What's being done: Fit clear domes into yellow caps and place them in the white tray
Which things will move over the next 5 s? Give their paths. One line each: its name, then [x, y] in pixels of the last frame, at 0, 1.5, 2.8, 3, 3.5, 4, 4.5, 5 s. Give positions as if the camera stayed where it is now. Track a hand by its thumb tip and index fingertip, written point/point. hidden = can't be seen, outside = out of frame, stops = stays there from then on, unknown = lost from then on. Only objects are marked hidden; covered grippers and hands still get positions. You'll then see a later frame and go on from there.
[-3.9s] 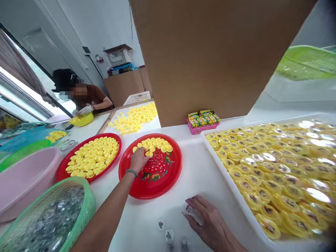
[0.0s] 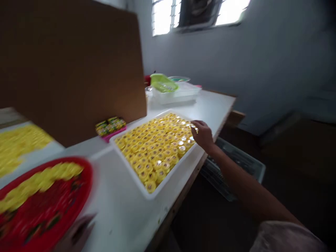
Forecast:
yellow plastic cap: hidden outside [17, 208] [10, 219] outside outside outside outside
left hand: [98, 214]/[99, 209] [5, 215]/[8, 207] [16, 210]/[20, 205] [11, 222]/[12, 216] outside outside outside outside
right hand: [194, 129]/[191, 122] [116, 238]/[105, 251] [72, 167]/[63, 162] [69, 181]/[62, 179] outside outside outside outside

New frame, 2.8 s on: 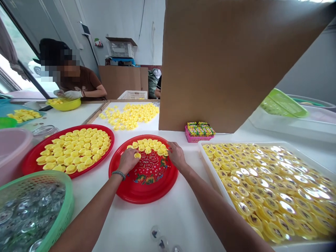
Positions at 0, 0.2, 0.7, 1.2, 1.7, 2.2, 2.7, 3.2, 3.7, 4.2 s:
yellow plastic cap: [138, 155] [138, 161] [145, 213] [143, 226] [138, 225] [134, 232] [134, 232] [134, 232] [140, 228] [146, 229]
clear dome with printed picture: hidden hidden hidden hidden [141, 242] [150, 238] [147, 239] [149, 247] [152, 228] [149, 221]
left hand: [137, 157]/[138, 155] [138, 163]/[138, 160] [144, 217]/[149, 209] [141, 228]/[150, 218] [134, 228]/[144, 214] [136, 230]/[141, 218] [145, 241]/[148, 239] [149, 245]/[148, 248] [136, 229]/[142, 220] [143, 223]/[150, 218]
right hand: [170, 149]/[166, 142] [175, 163]/[171, 157] [154, 244]/[154, 240] [162, 236]/[158, 239] [150, 247]/[141, 243] [150, 240]/[149, 242] [152, 244]/[149, 236] outside/[144, 241] [152, 236]/[147, 223] [152, 226]/[147, 223]

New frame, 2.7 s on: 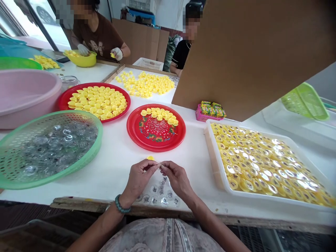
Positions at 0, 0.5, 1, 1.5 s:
yellow plastic cap: [151, 159] [151, 159] [153, 161] [157, 163]
left hand: [158, 165]/[159, 165] [159, 169]/[158, 172] [148, 163]/[152, 159] [153, 161]/[158, 160]
right hand: [163, 168]/[160, 165] [158, 176]/[155, 167] [160, 168]/[157, 160] [159, 164]/[156, 162]

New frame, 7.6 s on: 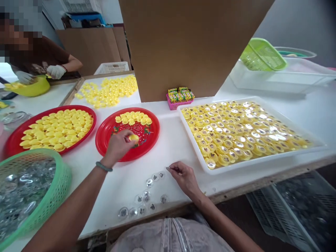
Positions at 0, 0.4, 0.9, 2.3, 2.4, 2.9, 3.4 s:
yellow plastic cap: [134, 139] [160, 160] [159, 160] [163, 163] stops
clear dome with printed picture: [169, 169] [172, 167] [163, 169] [164, 162] stops
left hand: [134, 139]/[132, 136] [156, 161]/[165, 159] [164, 169]/[162, 165] [160, 166]/[163, 153] [159, 166]/[163, 153] [160, 164]/[163, 154] [163, 164]/[163, 154]
right hand: [170, 168]/[170, 170] [176, 168]/[173, 169] [170, 175]/[163, 172] [167, 164]/[160, 162] [167, 164]/[159, 161] [166, 164]/[165, 165] [165, 166]/[166, 167]

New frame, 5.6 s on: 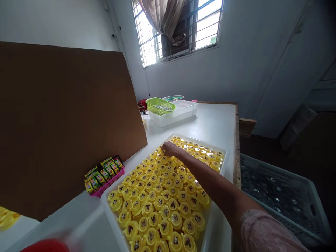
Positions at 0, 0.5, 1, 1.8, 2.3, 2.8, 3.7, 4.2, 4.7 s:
right hand: [165, 155]/[161, 150] [151, 171]/[144, 168] unknown

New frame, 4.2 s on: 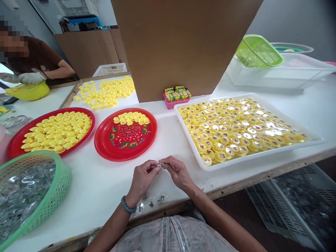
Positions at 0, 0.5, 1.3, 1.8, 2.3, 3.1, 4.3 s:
clear dome with printed picture: [160, 165] [162, 164] [164, 160] [163, 160] [163, 160] [169, 175] [163, 164]
yellow plastic cap: hidden hidden [140, 119] [141, 120] [141, 126] [158, 164] [162, 165]
left hand: [161, 168]/[161, 166] [160, 163]/[159, 162] [140, 121]/[140, 117] [143, 123]/[142, 117] [141, 127]/[141, 124] [161, 165]/[156, 163] [157, 164]/[163, 162]
right hand: [164, 164]/[160, 164] [165, 162]/[164, 161] [165, 163]/[164, 156] [163, 164]/[162, 156] [164, 163]/[163, 156] [168, 179]/[167, 173] [165, 167]/[162, 162]

